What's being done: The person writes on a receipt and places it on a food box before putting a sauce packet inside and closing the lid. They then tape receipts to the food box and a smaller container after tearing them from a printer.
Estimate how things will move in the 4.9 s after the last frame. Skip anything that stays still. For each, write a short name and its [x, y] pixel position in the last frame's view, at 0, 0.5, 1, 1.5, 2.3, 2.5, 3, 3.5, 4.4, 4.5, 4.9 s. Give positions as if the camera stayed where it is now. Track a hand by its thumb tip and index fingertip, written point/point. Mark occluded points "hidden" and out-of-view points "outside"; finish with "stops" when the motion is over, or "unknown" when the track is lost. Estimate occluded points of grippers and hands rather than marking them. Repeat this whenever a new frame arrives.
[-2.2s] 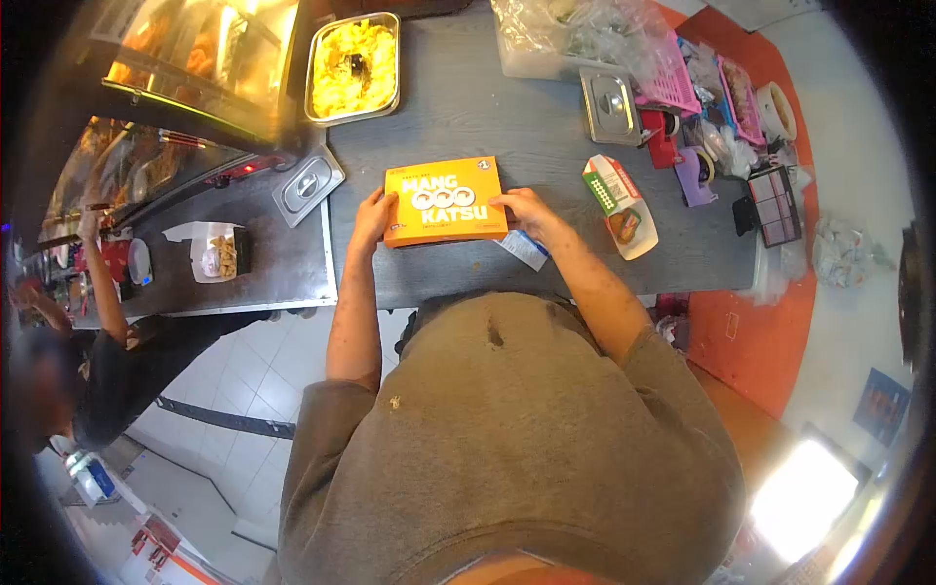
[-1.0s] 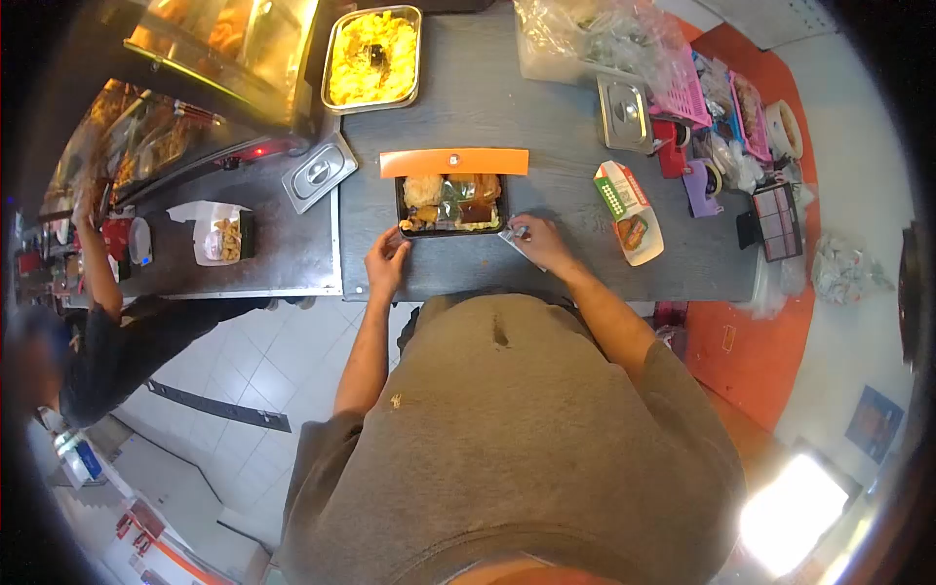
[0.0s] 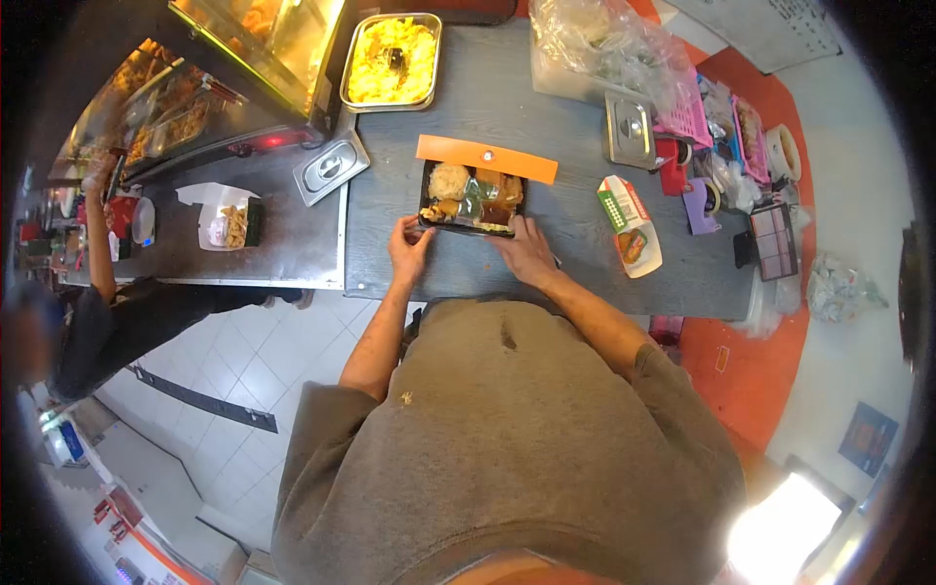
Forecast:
orange Mang Katsu food box: [477, 189] [477, 192] [476, 188] [473, 189] [472, 191] [474, 192] [478, 191] [481, 190] [476, 204] stops
left hand: [430, 231]/[417, 219] [425, 225]/[419, 216] [417, 220]/[415, 225] [418, 227]/[408, 219] [417, 219]/[414, 215] [422, 222]/[423, 224] [421, 224]/[422, 225] [419, 173]/[423, 147] [442, 213]/[425, 203] [442, 215]/[435, 210] [424, 218]/[416, 233]
right hand: [504, 251]/[491, 240] [503, 254]/[480, 244] [509, 248]/[509, 243] [526, 234]/[530, 232] [523, 229]/[528, 229] [526, 229]/[529, 232] [533, 224]/[531, 233] [540, 166]/[552, 141] [524, 225]/[530, 211] stops

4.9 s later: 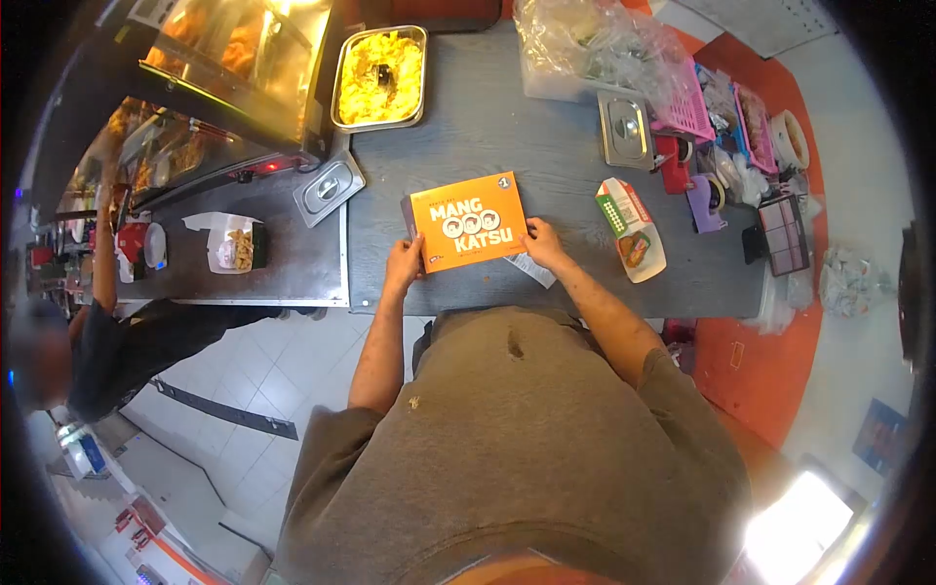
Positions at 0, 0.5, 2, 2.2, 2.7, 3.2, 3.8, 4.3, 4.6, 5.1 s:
orange Mang Katsu food box: [469, 221] [463, 222] [464, 222] [467, 224] [499, 212] [482, 208] [454, 215] [449, 230] [500, 141] [500, 141]
small white paper receipt: [532, 269] [532, 269] [532, 269] [532, 269] [532, 269] [532, 269] [532, 269] [546, 107] [509, 151] [582, 313]
left hand: [421, 235]/[416, 248] [418, 243]/[398, 236] [440, 228]/[404, 204] [440, 233]/[404, 212] [450, 218]/[447, 217] [444, 210]/[450, 222] [424, 212]/[436, 224] [432, 242]/[388, 217] [449, 222]/[422, 184] [605, 322]/[602, 313]
right hand: [520, 235]/[526, 219] [515, 238]/[519, 225] [569, 178]/[569, 178] [727, 215]/[727, 214] [728, 228]/[723, 224] [672, 222]/[668, 218] [460, 239]/[466, 227] [549, 103]/[564, 112] [525, 145]/[522, 144] [607, 327]/[606, 318]

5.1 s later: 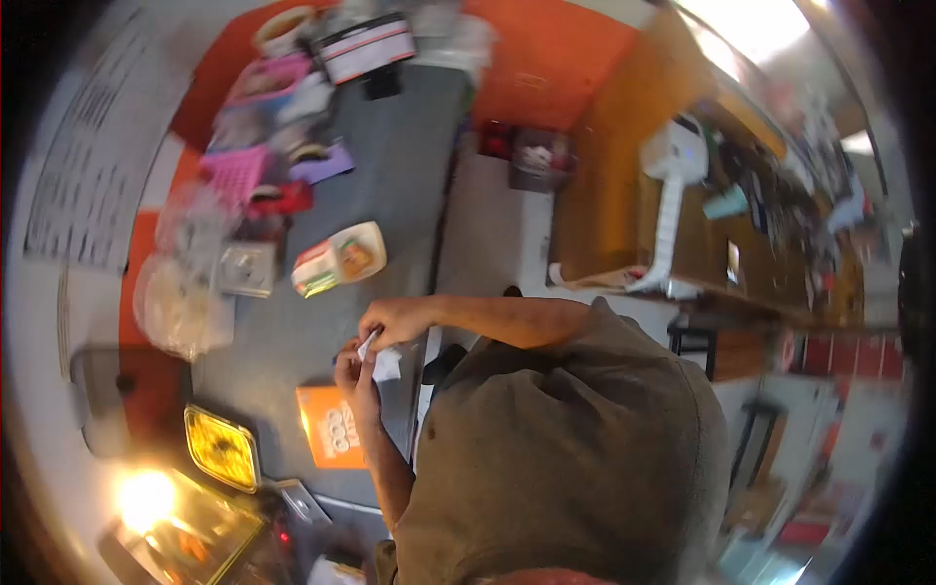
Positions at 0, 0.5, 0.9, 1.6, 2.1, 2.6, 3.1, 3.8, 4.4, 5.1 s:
small white paper receipt: [380, 358] [544, 253] [592, 256] [654, 260] [642, 253] [641, 279] [639, 306] [659, 269] [660, 257] [662, 243]
long white strip of printed labels: [667, 234] [667, 234] [661, 232] [713, 243] [683, 251] [682, 256] [683, 253] [708, 253] [697, 252] [706, 259]
left hand: [374, 354]/[366, 357] [560, 259]/[561, 255] [607, 229]/[613, 230] [685, 242]/[685, 247] [665, 235]/[666, 235] [660, 251]/[657, 252] [662, 295]/[654, 296] [690, 260]/[687, 262] [685, 224]/[684, 228] [694, 223]/[693, 225]
right hand: [375, 357]/[373, 349] [598, 245]/[596, 249] [637, 282]/[633, 281] [695, 284]/[690, 273] [665, 314]/[659, 311] [665, 313]/[658, 311] [665, 313]/[658, 312] [686, 307]/[680, 301] [671, 326]/[665, 320] [681, 332]/[676, 324]

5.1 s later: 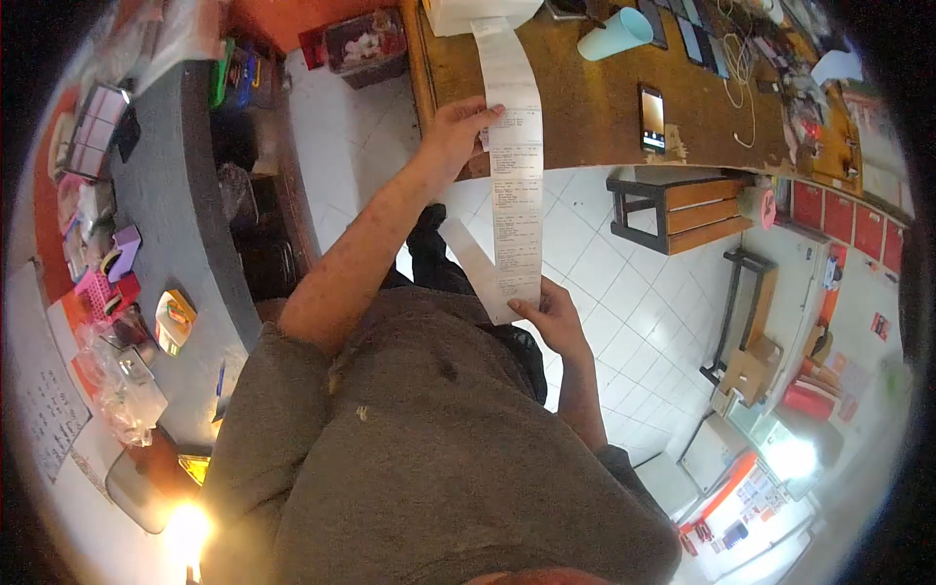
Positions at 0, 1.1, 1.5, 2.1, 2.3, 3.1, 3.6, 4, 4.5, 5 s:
small white paper receipt: [484, 139] [485, 104] [478, 90] [483, 112] [488, 131] [501, 194] [496, 208] [488, 212] [464, 260] [441, 301]
long white strip of printed labels: [516, 190] [520, 172] [519, 168] [522, 167] [523, 169] [524, 178] [517, 175] [519, 187] [497, 218] [478, 233]
left hand: [499, 109]/[508, 110] [494, 84]/[496, 83] [483, 66]/[486, 66] [496, 108]/[491, 91] [499, 129]/[496, 113] [513, 197]/[509, 190] [511, 213]/[510, 209] [505, 211]/[502, 212] [478, 260]/[481, 253] [453, 308]/[459, 299]
right hand: [511, 303]/[511, 280] [538, 299]/[537, 286] [539, 296]/[539, 280] [540, 295]/[542, 281] [541, 295]/[541, 281] [540, 296]/[540, 280] [535, 295]/[536, 278] [523, 303]/[523, 289] [490, 316]/[491, 305] [468, 332]/[466, 320]

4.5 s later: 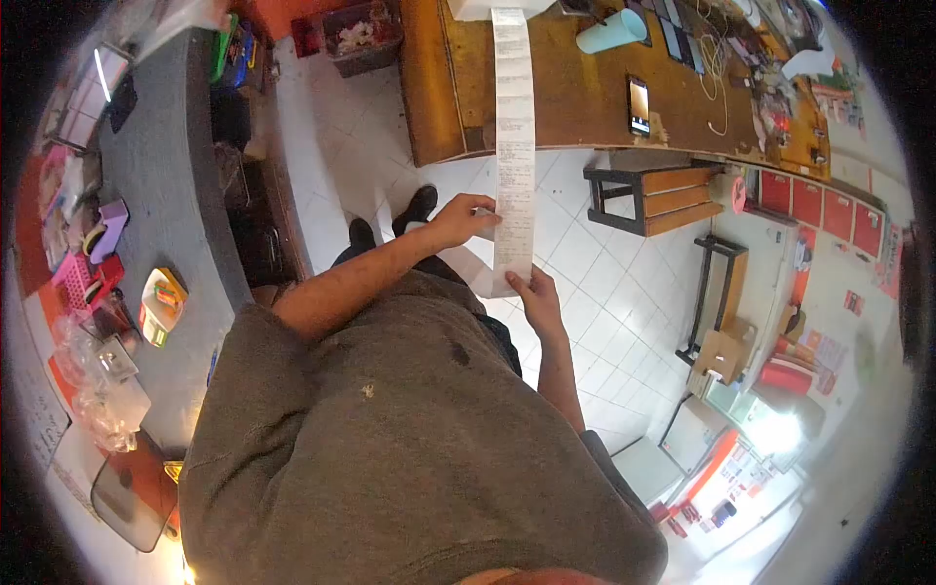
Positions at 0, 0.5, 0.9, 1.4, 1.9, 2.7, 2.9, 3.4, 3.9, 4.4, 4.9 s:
small white paper receipt: [484, 221] [462, 261] [451, 278] [443, 273] [475, 180] [463, 309] [455, 313] [398, 284] [380, 122] [515, 71] [543, 119]
long white strip of printed labels: [515, 183] [501, 192] [492, 200] [483, 216] [498, 224] [488, 251] [487, 240] [442, 235] [478, 109] [559, 67] [574, 77]
small white printed label: hidden hidden hidden hidden hidden hidden hidden hidden [468, 187] [572, 112] [587, 122]
left hand: [500, 220]/[498, 215] [476, 266]/[477, 260] [462, 284]/[465, 279] [459, 278]/[463, 273] [496, 183]/[496, 175] [478, 348]/[490, 326] [465, 356]/[472, 338] [421, 324]/[427, 305] [437, 138]/[423, 148] [540, 102]/[535, 101] [560, 163]/[561, 146]
right hand: [509, 274]/[507, 266] [490, 290]/[484, 281] [477, 308]/[474, 298] [458, 353]/[461, 334] [470, 357]/[474, 344] [500, 352]/[512, 333] [496, 347]/[532, 322] [439, 331]/[462, 321] [486, 251]/[530, 212] [579, 171]/[612, 146] [595, 154]/[601, 142]

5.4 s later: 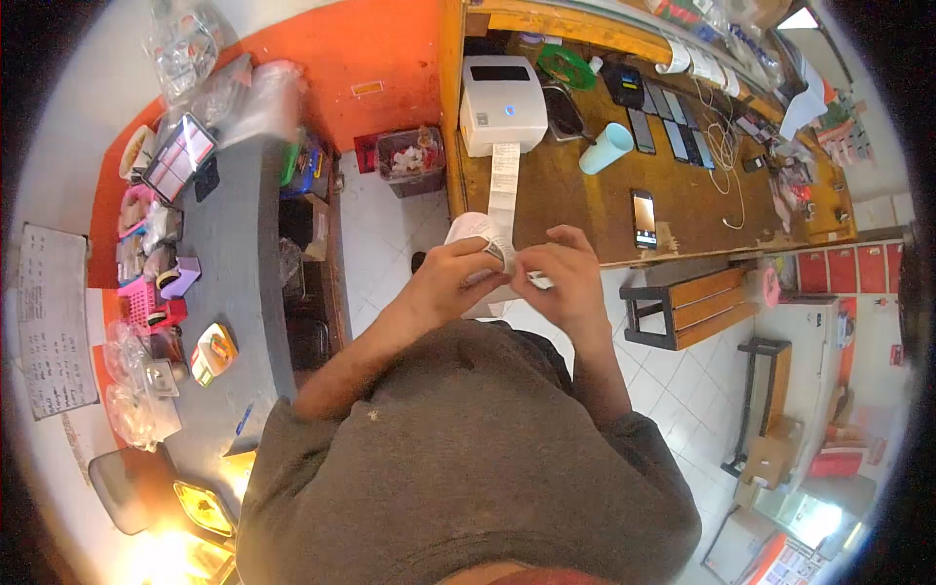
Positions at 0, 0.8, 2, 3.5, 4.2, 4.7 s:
small white paper receipt: [493, 254] [288, 289] [274, 486] [244, 495] [219, 426] [199, 446]
long white strip of printed labels: [499, 212] [360, 351] hidden hidden hidden hidden
small white printed label: [532, 278] [304, 287] [248, 479] [241, 478] stops
left hand: [501, 281]/[501, 269] [308, 309]/[307, 293] [261, 488]/[271, 485] [241, 490]/[239, 494] [217, 416]/[211, 426] [197, 437]/[191, 451]
right hand: [522, 267]/[526, 258] [307, 271]/[307, 249] [247, 475]/[243, 468] [167, 303]/[164, 289] [212, 236]/[213, 236] [173, 425]/[176, 432]

